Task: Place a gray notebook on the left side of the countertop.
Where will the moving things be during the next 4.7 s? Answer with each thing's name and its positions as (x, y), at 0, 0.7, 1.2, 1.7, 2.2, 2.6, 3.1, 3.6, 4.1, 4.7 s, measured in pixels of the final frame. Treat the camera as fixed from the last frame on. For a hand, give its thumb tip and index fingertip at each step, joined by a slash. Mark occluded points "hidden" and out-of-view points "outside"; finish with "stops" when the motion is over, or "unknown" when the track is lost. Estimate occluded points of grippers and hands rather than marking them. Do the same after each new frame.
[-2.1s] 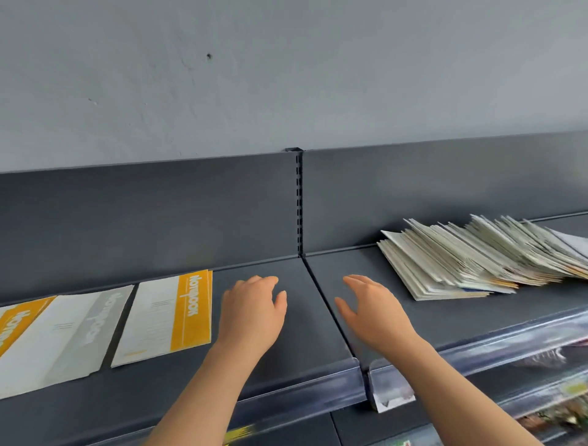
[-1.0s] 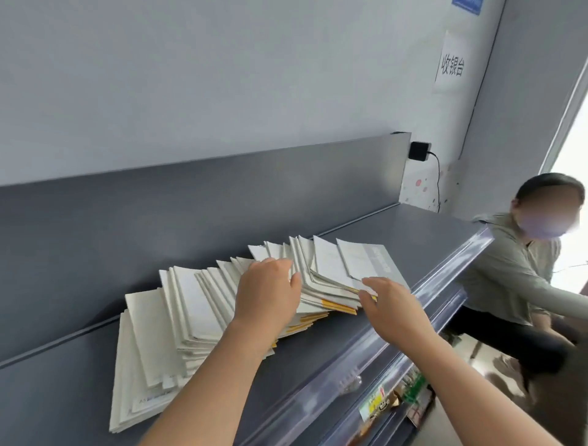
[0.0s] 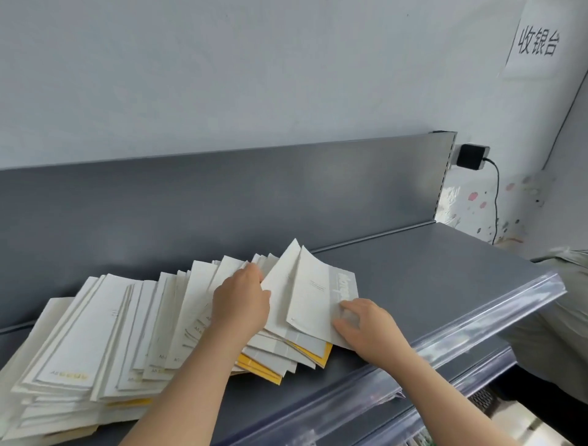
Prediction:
gray and white notebooks: (321, 299) (295, 286) (198, 272) outside outside outside outside outside outside hidden
left hand: (266, 281)/(260, 275) (255, 286)/(253, 276) (118, 304)/(135, 282) outside outside outside unknown
right hand: (335, 314)/(338, 308) (317, 311)/(327, 288) (228, 288)/(228, 271) outside outside outside outside outside outside outside

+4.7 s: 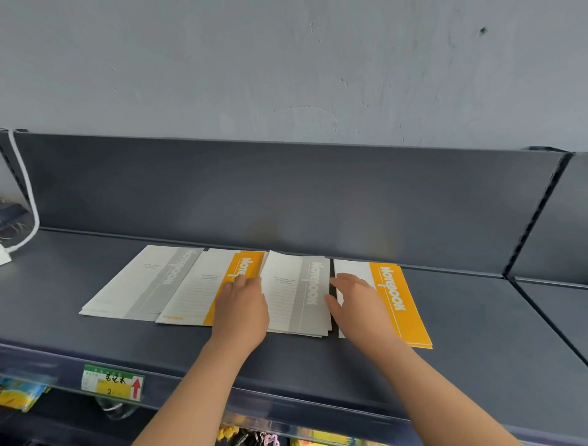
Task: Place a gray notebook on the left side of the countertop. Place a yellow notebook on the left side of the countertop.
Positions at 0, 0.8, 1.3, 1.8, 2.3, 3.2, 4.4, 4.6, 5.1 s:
yellow and white notebooks: outside outside outside outside outside outside outside outside (564, 285)
left hand: (261, 287)/(260, 271) (557, 320)/(541, 296) outside outside outside outside outside outside outside
right hand: (328, 289)/(330, 277) outside outside outside outside outside outside outside outside

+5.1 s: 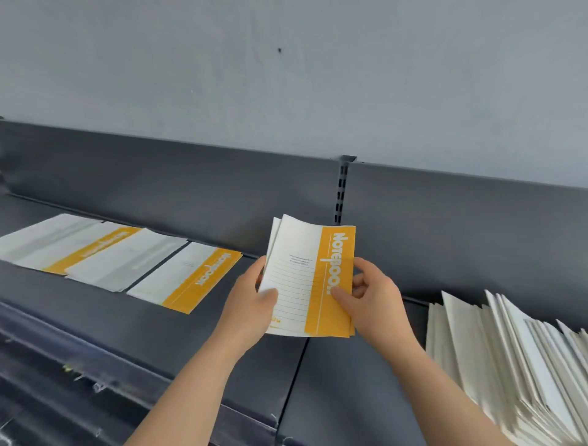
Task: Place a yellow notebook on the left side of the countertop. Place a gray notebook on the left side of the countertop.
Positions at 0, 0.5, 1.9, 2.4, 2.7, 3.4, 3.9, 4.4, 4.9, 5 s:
yellow and white notebooks: (310, 278) (198, 272) (183, 273) (197, 274) stops
left hand: (274, 289)/(294, 263) (158, 272)/(176, 259) (177, 262)/(186, 255) (310, 309)/(311, 315) (483, 367)/(473, 377) outside outside outside outside outside
right hand: (334, 285)/(344, 257) (211, 275)/(224, 258) (231, 279)/(247, 270) (383, 347)/(397, 342) outside outside outside outside outside outside

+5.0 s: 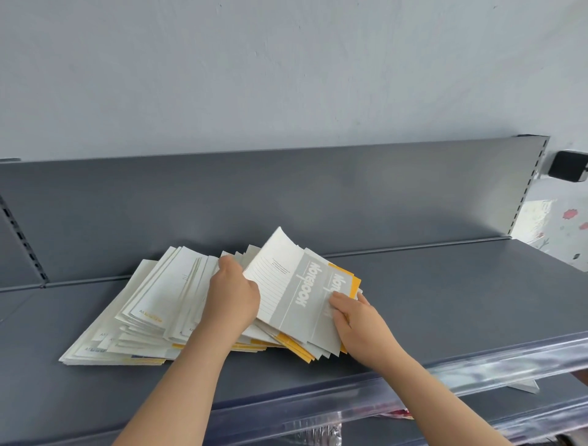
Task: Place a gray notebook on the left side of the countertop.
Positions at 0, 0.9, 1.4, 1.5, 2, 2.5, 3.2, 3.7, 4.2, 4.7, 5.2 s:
gray and white notebooks: (290, 287) (259, 275) (196, 277) (163, 283) outside outside outside outside outside outside outside
left hand: (241, 277)/(240, 272) (224, 290)/(224, 275) (136, 310)/(157, 290) (97, 320)/(119, 293) outside outside outside outside outside outside outside
right hand: (338, 304)/(334, 318) (302, 297)/(311, 295) (224, 285)/(228, 258) (194, 288)/(193, 261) outside outside outside outside outside outside outside

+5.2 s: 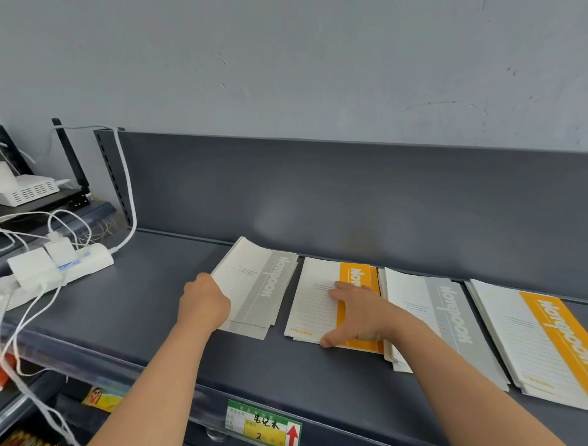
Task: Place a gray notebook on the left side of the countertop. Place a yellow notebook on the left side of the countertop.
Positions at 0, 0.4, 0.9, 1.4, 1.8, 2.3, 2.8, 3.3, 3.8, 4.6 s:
gray and white notebooks: (254, 284) (251, 285) (242, 284) stops
yellow and white notebook stack: (335, 303) (334, 302) (338, 302) (334, 296) (363, 300) stops
left hand: (213, 299)/(212, 292) (221, 297)/(216, 286) (365, 342)/(358, 297) (369, 319)/(362, 291) (448, 305)/(440, 279) outside outside outside outside outside
right hand: (318, 339)/(326, 287) (322, 337)/(335, 280) (412, 374)/(419, 306) (413, 356)/(419, 299) (506, 331)/(500, 303) outside unknown

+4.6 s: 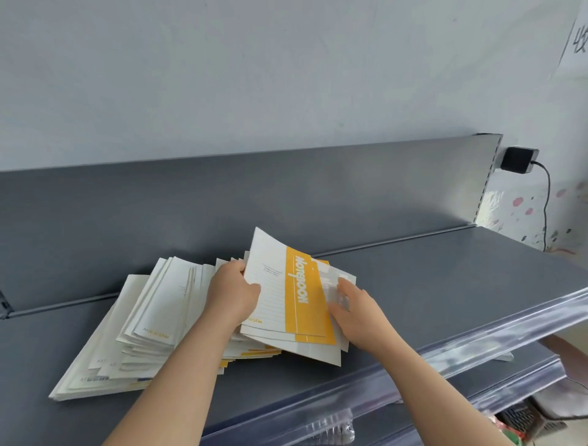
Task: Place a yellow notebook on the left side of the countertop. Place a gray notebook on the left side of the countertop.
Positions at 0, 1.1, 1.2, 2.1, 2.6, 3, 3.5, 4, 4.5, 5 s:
yellow and white notebooks: (289, 292) outside outside outside outside outside outside hidden hidden hidden
gray and white notebooks: (340, 290) (340, 290) (340, 290) (340, 290) (340, 290) (340, 290) (340, 290) (340, 290) (347, 311) (329, 301)
left hand: (254, 281)/(256, 271) outside outside outside outside outside outside (232, 287)/(231, 302) (270, 301)/(270, 300) (283, 286)/(278, 287)
right hand: (335, 298)/(331, 290) outside outside outside outside outside (52, 341)/(82, 320) (329, 313)/(346, 303) (354, 313)/(378, 294) (335, 306)/(347, 302)

